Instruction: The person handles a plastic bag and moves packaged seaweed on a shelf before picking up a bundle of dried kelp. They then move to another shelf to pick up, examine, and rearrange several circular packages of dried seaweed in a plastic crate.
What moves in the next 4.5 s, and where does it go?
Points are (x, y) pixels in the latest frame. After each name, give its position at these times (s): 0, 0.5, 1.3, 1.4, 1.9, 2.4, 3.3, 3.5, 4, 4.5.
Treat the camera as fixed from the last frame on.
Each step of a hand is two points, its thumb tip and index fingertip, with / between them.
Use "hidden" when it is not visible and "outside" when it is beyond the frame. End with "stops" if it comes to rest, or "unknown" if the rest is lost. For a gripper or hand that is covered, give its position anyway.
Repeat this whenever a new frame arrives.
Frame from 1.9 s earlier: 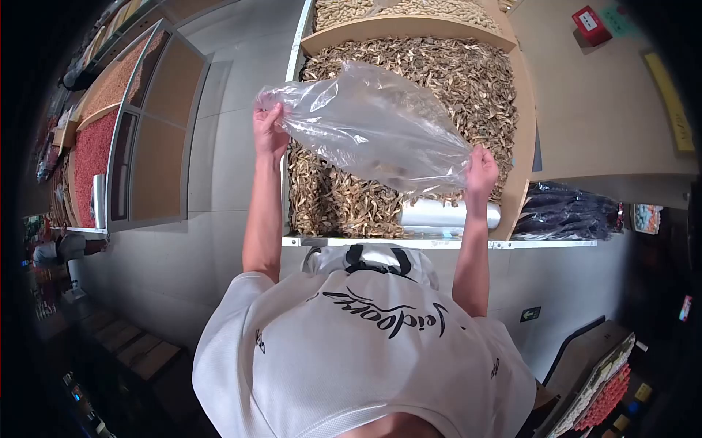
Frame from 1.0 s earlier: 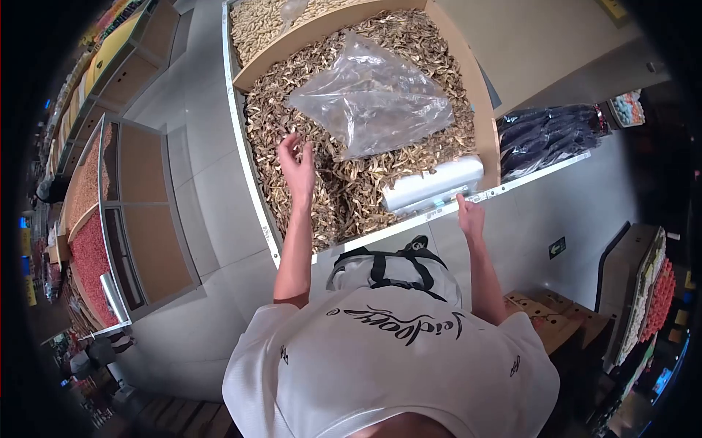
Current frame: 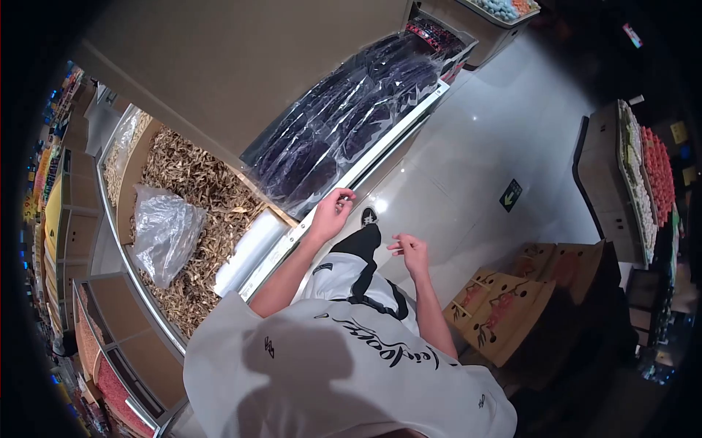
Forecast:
round purple seaweed pack: hidden (409, 84) (409, 84) (412, 86) (423, 70) (407, 57) (309, 190) (309, 193) (315, 184) (315, 186)
round purple seaweed pack: hidden hidden (322, 154) (322, 154) (313, 164) (278, 170) (223, 214) (228, 206) (248, 172) (390, 65)
left hand: (349, 204)/(350, 195) (382, 124)/(380, 115) (365, 133)/(353, 121) (365, 133)/(354, 120) (320, 179)/(309, 171) (260, 193)/(250, 193) (217, 255)/(202, 255) (219, 243)/(205, 243) (230, 210)/(219, 209) (371, 83)/(364, 70)
right hand: (403, 233)/(395, 236) (440, 131)/(438, 123) (435, 88)/(434, 77) (434, 88)/(431, 80) (450, 67)/(446, 62) (433, 54)/(425, 51) (330, 175)/(324, 169) (333, 174)/(325, 162) (341, 167)/(329, 151) (447, 123)/(445, 123)

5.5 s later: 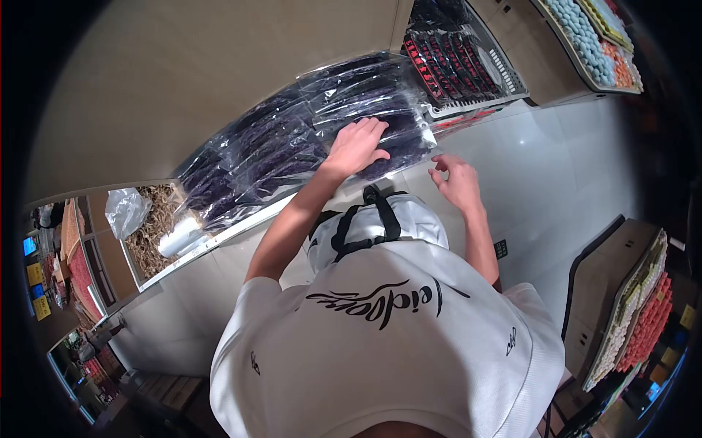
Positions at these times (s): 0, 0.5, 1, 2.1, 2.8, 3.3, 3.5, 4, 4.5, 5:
round purple seaweed pack: (386, 136) (370, 141) hidden hidden hidden hidden hidden hidden hidden hidden
round purple seaweed pack: (373, 112) (369, 126) (386, 94) (191, 200) (209, 203) (199, 219) hidden hidden hidden hidden
round purple seaweed pack: hidden (207, 212) (214, 208) (113, 248) (135, 226) (177, 198) (225, 184) (375, 143) (389, 142) (375, 148)
left hand: (387, 154)/(385, 127) (294, 184)/(287, 173) (203, 216)/(198, 210) (122, 282)/(114, 282) (124, 264)/(113, 258) (149, 232)/(139, 222) (180, 224)/(170, 205) (353, 165)/(356, 151) (381, 157)/(376, 138) (353, 142)/(350, 133)
right hand: (434, 174)/(436, 162) (412, 150)/(403, 143) (423, 111)/(423, 105) (211, 193)/(206, 186) (230, 200)/(226, 198) (226, 222)/(219, 207) (319, 216)/(314, 204) (444, 167)/(443, 157) (436, 153)/(437, 143) (400, 138)/(394, 125)

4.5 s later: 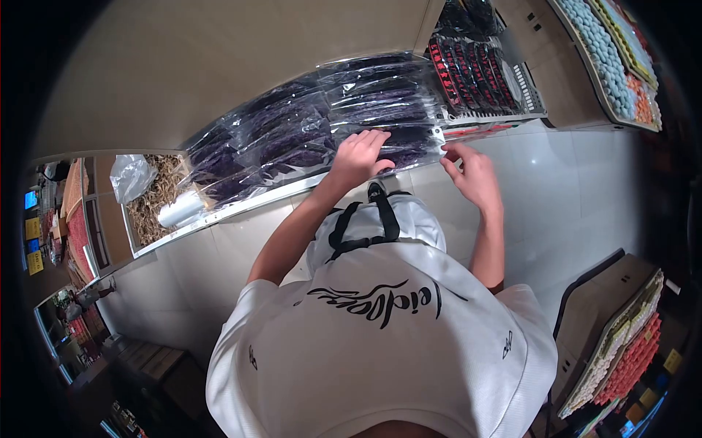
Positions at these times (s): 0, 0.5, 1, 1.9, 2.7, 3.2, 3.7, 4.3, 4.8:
round purple seaweed pack: (400, 142) (385, 147) (385, 147) hidden hidden hidden hidden hidden hidden
round purple seaweed pack: (382, 115) (380, 124) (367, 115) (183, 133) (207, 177) (209, 187) hidden hidden hidden
round purple seaweed pack: hidden (208, 173) (196, 175) (155, 194) (144, 210) (171, 179) (269, 120) (391, 109) (389, 109)
round dark seaweed pack: hidden hidden hidden hidden (334, 97) (342, 107) (435, 98) (504, 105) (481, 95)
left hand: (390, 157)/(387, 137) (364, 139)/(362, 129) (236, 153)/(233, 143) (144, 227)/(140, 222) (134, 250)/(125, 246) (142, 213)/(132, 204) (245, 124)/(243, 108) (404, 117)/(408, 106) (397, 129)/(394, 114)
right hand: (445, 160)/(447, 150) (411, 140)/(406, 126) (433, 116)/(433, 106) (218, 122)/(220, 115) (217, 173)/(218, 166) (347, 122)/(342, 106) (457, 115)/(462, 100) (538, 144)/(545, 131) (519, 130)/(527, 116)

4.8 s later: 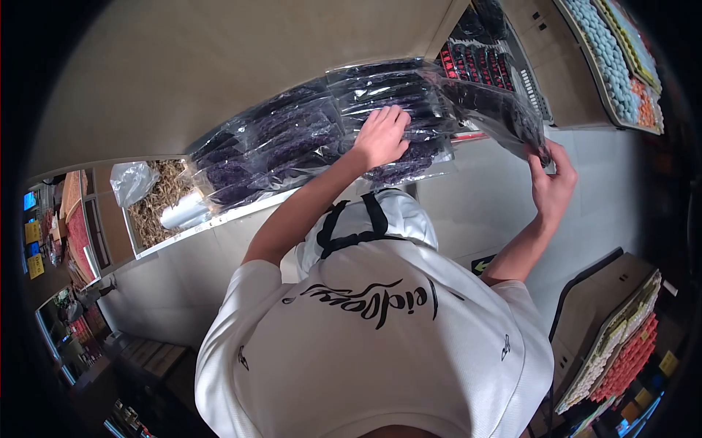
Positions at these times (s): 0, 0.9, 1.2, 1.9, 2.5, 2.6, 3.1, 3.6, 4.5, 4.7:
round purple seaweed pack: (400, 118) (366, 80) (189, 140) (205, 195) (216, 184) (219, 187) (217, 191) (217, 191) hidden hidden
round dark seaweed pack: (496, 113) (525, 92) (427, 55) (182, 151) (188, 153) (185, 158) (208, 170) (214, 159) (219, 153) (219, 153)
left hand: (408, 139)/(405, 123) (331, 86)/(322, 70) (162, 167)/(138, 146) (185, 198)/(190, 186) (208, 198)/(208, 187) (210, 204)/(211, 193) (207, 210)/(206, 198) (206, 192)/(203, 181) (345, 169)/(349, 144) (372, 157)/(376, 133)
right hand: (531, 150)/(539, 136) (551, 149)/(560, 140) (480, 104)/(492, 81) (182, 148)/(184, 135) (182, 150)/(187, 137) (175, 150)/(180, 139) (205, 168)/(201, 157) (207, 171)/(207, 154) (426, 129)/(421, 122) (417, 121)/(416, 114)

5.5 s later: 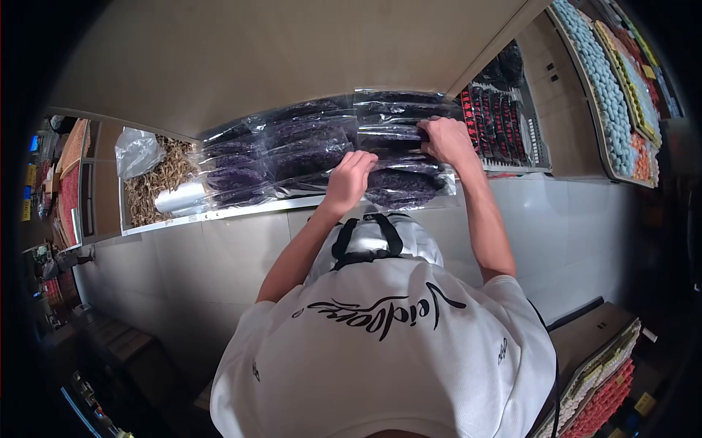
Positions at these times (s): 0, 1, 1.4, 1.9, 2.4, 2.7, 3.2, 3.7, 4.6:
bunch of dark seaweed packs: (401, 113) (401, 113) (396, 113) (389, 113) (382, 115) (363, 89) (210, 94) (183, 149) (215, 141)
bunch of purple seaweed packs: hidden hidden hidden hidden (239, 152) (239, 152) (237, 164) (203, 184) (152, 165)
left hand: (372, 168)/(374, 159) (379, 172)/(379, 143) (372, 171)/(368, 145) (322, 171)/(315, 153) (212, 145)/(212, 140) (210, 162)/(201, 140) (210, 178)/(208, 165) (170, 210)/(166, 200) (129, 211)/(117, 206)
right hand: (428, 144)/(424, 128) (419, 135)/(415, 119) (421, 125)/(422, 119) (416, 128)/(419, 106) (420, 115)/(422, 96) (431, 100)/(440, 77) (248, 100)/(253, 73) (197, 142)/(192, 129) (216, 155)/(212, 129)

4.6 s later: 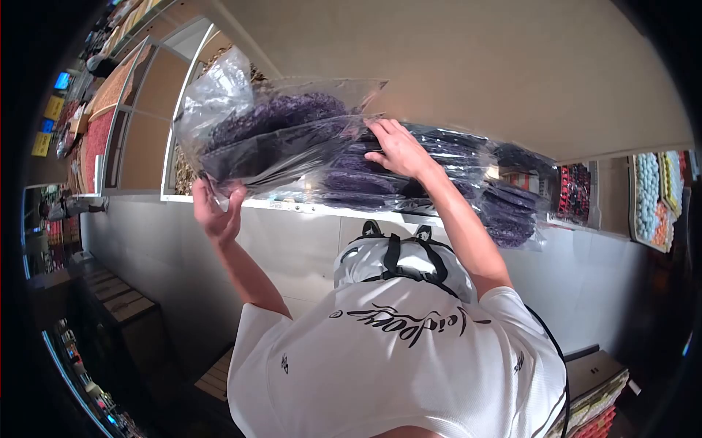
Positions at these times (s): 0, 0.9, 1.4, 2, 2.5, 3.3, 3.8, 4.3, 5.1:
bunch of purple seaweed packs: (280, 137) (545, 175) (528, 179) (522, 180) (517, 173) (517, 173) (517, 173) (517, 173) hidden
round dark seaweed pack: hidden hidden hidden hidden hidden hidden (471, 201) (447, 194) (519, 173)
left hand: (240, 187)/(220, 175) (552, 178)/(559, 168) (532, 188)/(528, 172) (531, 190)/(528, 170) (531, 195)/(528, 169) (531, 192)/(534, 161) (475, 214)/(478, 196) (416, 194)/(417, 183) (420, 211)/(428, 204)
right hand: (369, 154)/(369, 122) (575, 239)/(580, 233) (573, 233)/(576, 224) (559, 232)/(562, 223) (549, 232)/(553, 221) (538, 193)/(552, 173) (544, 192)/(543, 191) (455, 217)/(452, 195) (538, 207)/(543, 197)

